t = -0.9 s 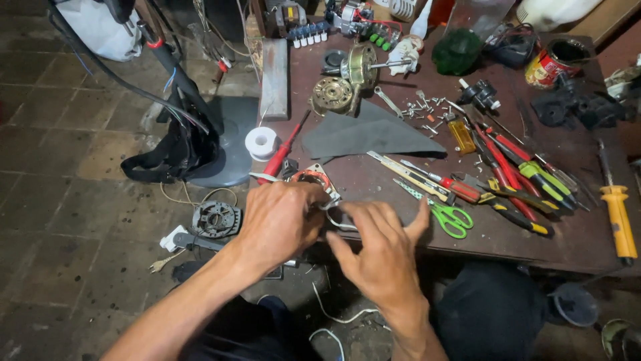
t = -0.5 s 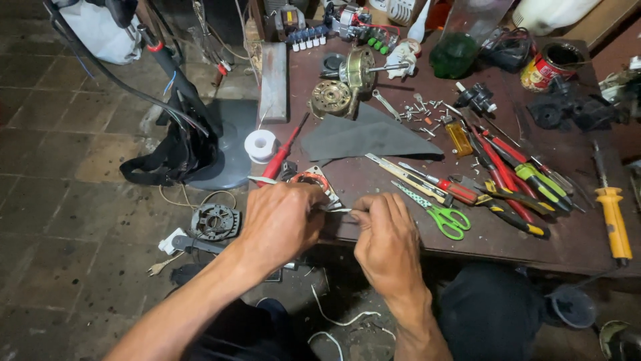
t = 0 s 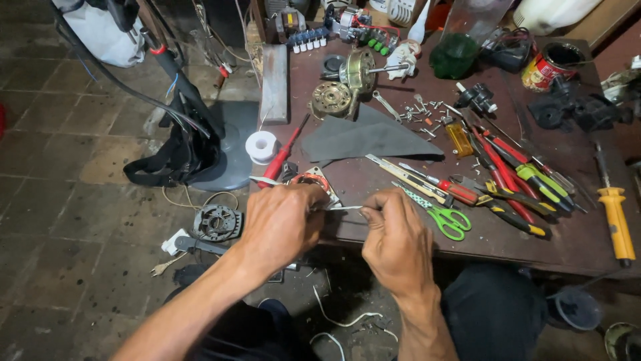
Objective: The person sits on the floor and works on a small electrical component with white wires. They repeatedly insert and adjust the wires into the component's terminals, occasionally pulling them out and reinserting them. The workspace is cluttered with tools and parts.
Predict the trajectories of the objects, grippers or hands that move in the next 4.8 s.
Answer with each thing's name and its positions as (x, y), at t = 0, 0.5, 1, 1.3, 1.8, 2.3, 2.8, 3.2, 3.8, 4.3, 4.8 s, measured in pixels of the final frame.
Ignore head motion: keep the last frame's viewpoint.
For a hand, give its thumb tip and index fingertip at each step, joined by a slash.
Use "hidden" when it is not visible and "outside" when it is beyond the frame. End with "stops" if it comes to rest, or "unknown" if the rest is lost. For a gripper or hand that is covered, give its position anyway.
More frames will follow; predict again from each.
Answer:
motor stator with copper windings: (314, 189) (313, 187) (310, 188) (312, 189) (310, 189) (310, 188) (309, 189) (308, 187) (305, 186) (293, 178) (288, 175)
white lacing cord: (353, 208) (353, 203) (351, 202) (352, 199) (353, 197) (355, 200) (351, 200) (357, 203) (359, 194) (334, 143) (314, 146)
left hand: (306, 217)/(310, 215) (318, 219)/(316, 209) (321, 220)/(316, 210) (323, 219)/(318, 211) (328, 217)/(321, 214) (329, 211)/(325, 210) (330, 211)/(327, 212) (328, 210)/(326, 216) (323, 202)/(314, 206) (313, 191)/(312, 186) (298, 193)/(307, 185)
right hand: (371, 207)/(375, 210) (343, 202)/(338, 197) (338, 199)/(334, 194) (345, 196)/(340, 191) (349, 192)/(347, 190) (353, 197)/(351, 196) (353, 194)/(353, 195) (367, 211)/(366, 211) (370, 177)/(375, 177) (341, 142)/(333, 136) (314, 148)/(307, 138)

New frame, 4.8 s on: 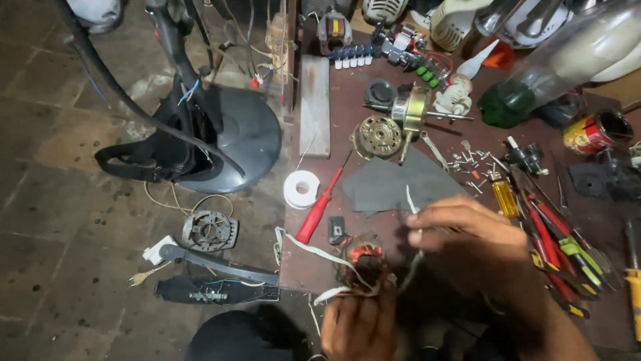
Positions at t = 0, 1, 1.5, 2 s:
motor stator with copper windings: (365, 264) (377, 277) stops
white lacing cord: (417, 251) (401, 293) (401, 299) (395, 304)
left hand: (383, 296)/(388, 280) (398, 304)/(395, 295) (398, 313)/(397, 297) (396, 313)/(397, 313)
right hand: (414, 250)/(408, 238) (398, 285)/(394, 289) (396, 293)/(391, 290) (385, 290)/(386, 287)

